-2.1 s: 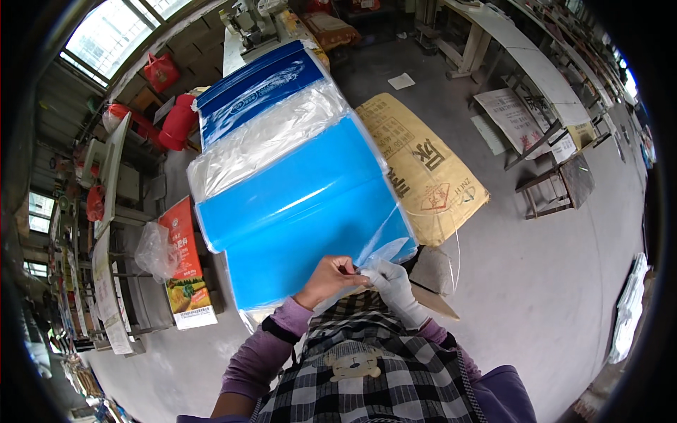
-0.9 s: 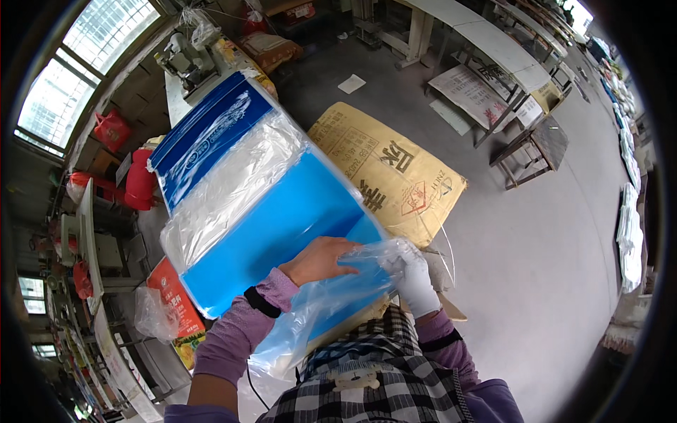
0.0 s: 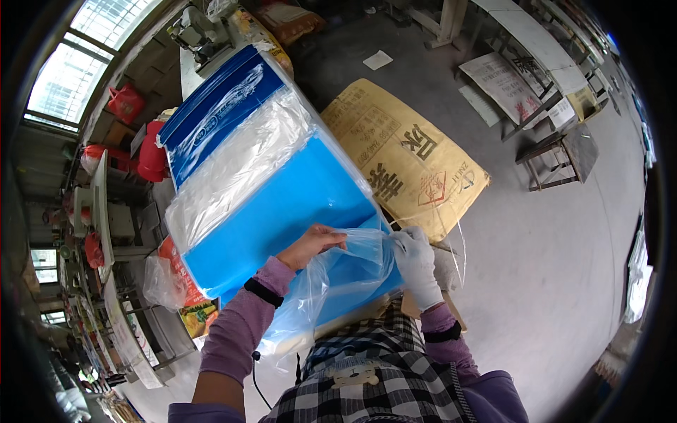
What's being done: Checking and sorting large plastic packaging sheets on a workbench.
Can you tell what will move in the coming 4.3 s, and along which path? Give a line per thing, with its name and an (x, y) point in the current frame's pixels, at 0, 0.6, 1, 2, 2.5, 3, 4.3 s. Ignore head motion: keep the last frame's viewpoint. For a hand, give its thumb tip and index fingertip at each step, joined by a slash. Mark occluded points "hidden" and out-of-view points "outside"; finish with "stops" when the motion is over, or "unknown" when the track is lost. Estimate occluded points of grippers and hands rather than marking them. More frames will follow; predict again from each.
blue plastic bag with clear liner: (328, 277) (325, 286) (311, 305) (292, 298) (294, 292) (307, 298) (304, 286)
left hand: (345, 235)/(342, 248) (311, 267)/(316, 253) (243, 334)/(247, 324) (223, 322)/(229, 318) (227, 312)/(230, 302) (236, 301)/(236, 294) (402, 219)/(397, 217)
right hand: (398, 241)/(396, 237) (388, 251)/(378, 239) (406, 241)/(389, 233) (428, 227)/(422, 223) (431, 223)/(425, 219) (437, 246)/(426, 236) (404, 270)/(395, 270)

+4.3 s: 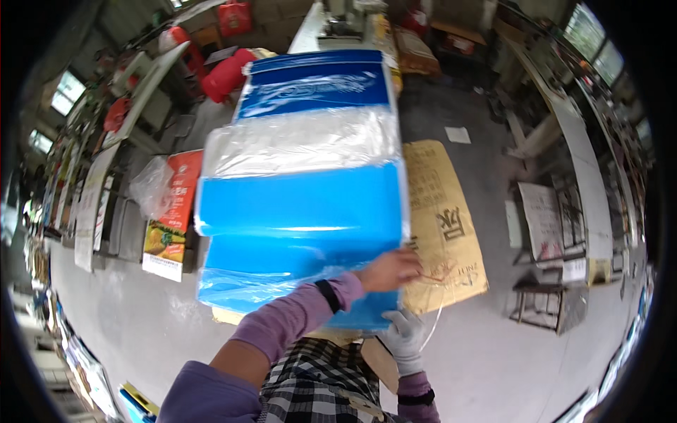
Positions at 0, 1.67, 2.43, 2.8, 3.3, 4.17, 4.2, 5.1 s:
blue plastic bag with clear liner: (301, 280) (278, 271) (286, 289) (291, 294) (294, 294) (300, 289) (300, 290) (293, 289)
left hand: (419, 278)/(416, 274) (244, 266)/(246, 258) (203, 235)/(214, 245) (211, 252)/(217, 248) (211, 257)/(210, 250) (249, 292)/(249, 273) (247, 292)/(247, 272) (230, 174)/(224, 175)
right hand: (394, 320)/(388, 315) (419, 305)/(417, 296) (429, 318)/(426, 310) (421, 326)/(416, 315) (418, 331)/(413, 311) (340, 310)/(342, 292) (349, 308)/(354, 289) (386, 312)/(391, 300)

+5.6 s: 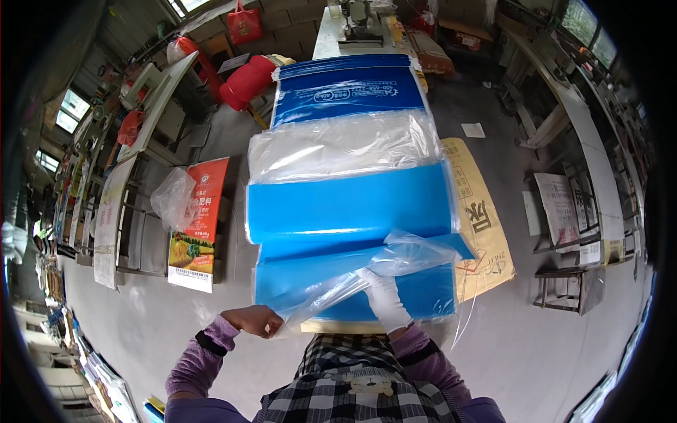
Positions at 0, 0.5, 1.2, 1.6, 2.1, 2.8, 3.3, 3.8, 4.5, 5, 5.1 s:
blue plastic bag with clear liner: (354, 275) (361, 305) (382, 316) (395, 321) (383, 314) (386, 316) (389, 310) (378, 306) (400, 281) (394, 275) (393, 274)
left hand: (269, 338)/(272, 334) (403, 314)/(406, 295) (387, 309)/(398, 304) (403, 329)/(415, 304) (374, 311)/(380, 305) (395, 321)/(399, 318) (407, 321)/(387, 317) (406, 261)/(412, 262) (437, 246)/(444, 241) (432, 262)/(427, 255) (429, 261)/(423, 255)
right hand: (364, 272)/(362, 260) (393, 331)/(392, 312) (421, 328)/(425, 299) (413, 328)/(433, 293) (417, 317)/(430, 292) (410, 323)/(414, 324) (394, 327)/(407, 321) (414, 311)/(434, 289) (438, 289)/(445, 277) (464, 258)/(453, 256) (460, 254)/(450, 252)

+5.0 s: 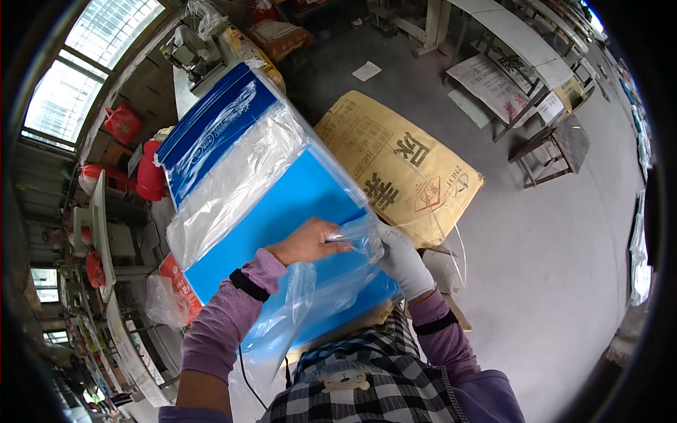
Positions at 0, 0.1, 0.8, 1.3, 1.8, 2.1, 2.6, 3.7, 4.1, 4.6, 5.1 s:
blue plastic bag with clear liner: (317, 286) (318, 284) (328, 299) (340, 298) (338, 289) (336, 280) (301, 296) (297, 317) (294, 303) (300, 307) (309, 306)
left hand: (349, 251)/(344, 244) (346, 251)/(342, 246) (288, 236)/(288, 222) (188, 302)/(185, 300) (359, 239)/(354, 225) (375, 227)/(366, 227) (371, 280)/(380, 262) (235, 344)/(225, 344) (234, 350)/(231, 349) (237, 331)/(240, 325) (231, 317)/(234, 310)
right hand: (381, 226)/(369, 231) (376, 223)/(364, 227) (374, 249)/(375, 245) (382, 246)/(382, 237) (384, 266)/(373, 259) (366, 272)/(354, 265) (384, 252)/(371, 238) (417, 239)/(399, 230) (423, 228)/(405, 217) (415, 229)/(409, 217) (435, 239)/(422, 230)

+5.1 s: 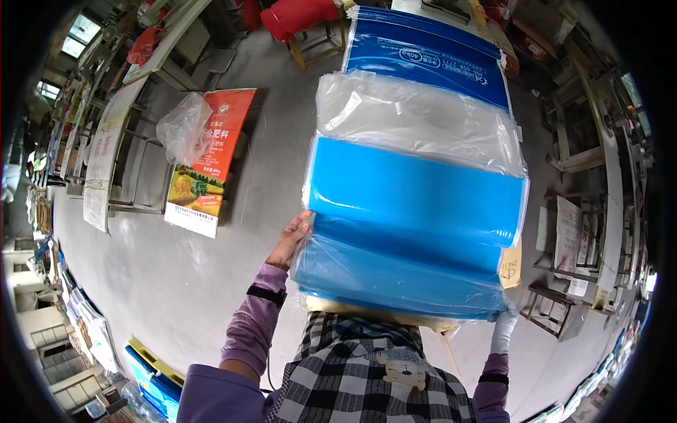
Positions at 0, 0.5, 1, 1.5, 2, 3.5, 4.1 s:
blue plastic bag with clear liner: (397, 275) (402, 283) (457, 295) (503, 299) (475, 293) (397, 274) (393, 265)
left hand: (305, 219)/(310, 214) (302, 226)/(304, 225) (481, 283)/(475, 274) (527, 271)/(525, 264) (509, 267)/(518, 266) (308, 229)/(306, 227) (278, 188)/(278, 184)
right hand: (502, 304)/(503, 292) (500, 307)/(495, 300) (488, 313)/(488, 305) (481, 313)/(480, 314) (486, 318)/(483, 311) (477, 266)/(476, 253) (480, 306)/(492, 292)

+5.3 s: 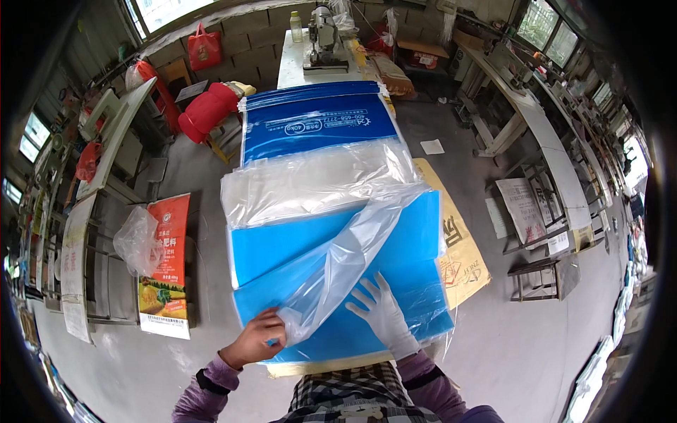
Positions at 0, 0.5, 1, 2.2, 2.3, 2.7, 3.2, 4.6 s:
blue plastic bag with clear liner: (338, 259) (332, 253) (311, 243) (358, 279) (364, 281) (372, 299) (358, 333) (368, 319)
left hand: (282, 341)/(280, 340) (305, 318)/(307, 310) (268, 295)/(275, 281) (235, 184)/(241, 186) (235, 184)/(240, 186) (369, 308)/(354, 310) (403, 376)/(397, 373) (182, 306)/(181, 297)
right hand: (389, 288)/(376, 274) (334, 273)/(328, 269) (287, 285)/(279, 281) (336, 336)/(331, 326) (335, 341)/(330, 331) (320, 355)/(316, 336) (378, 360)/(370, 348) (415, 333)/(410, 328)

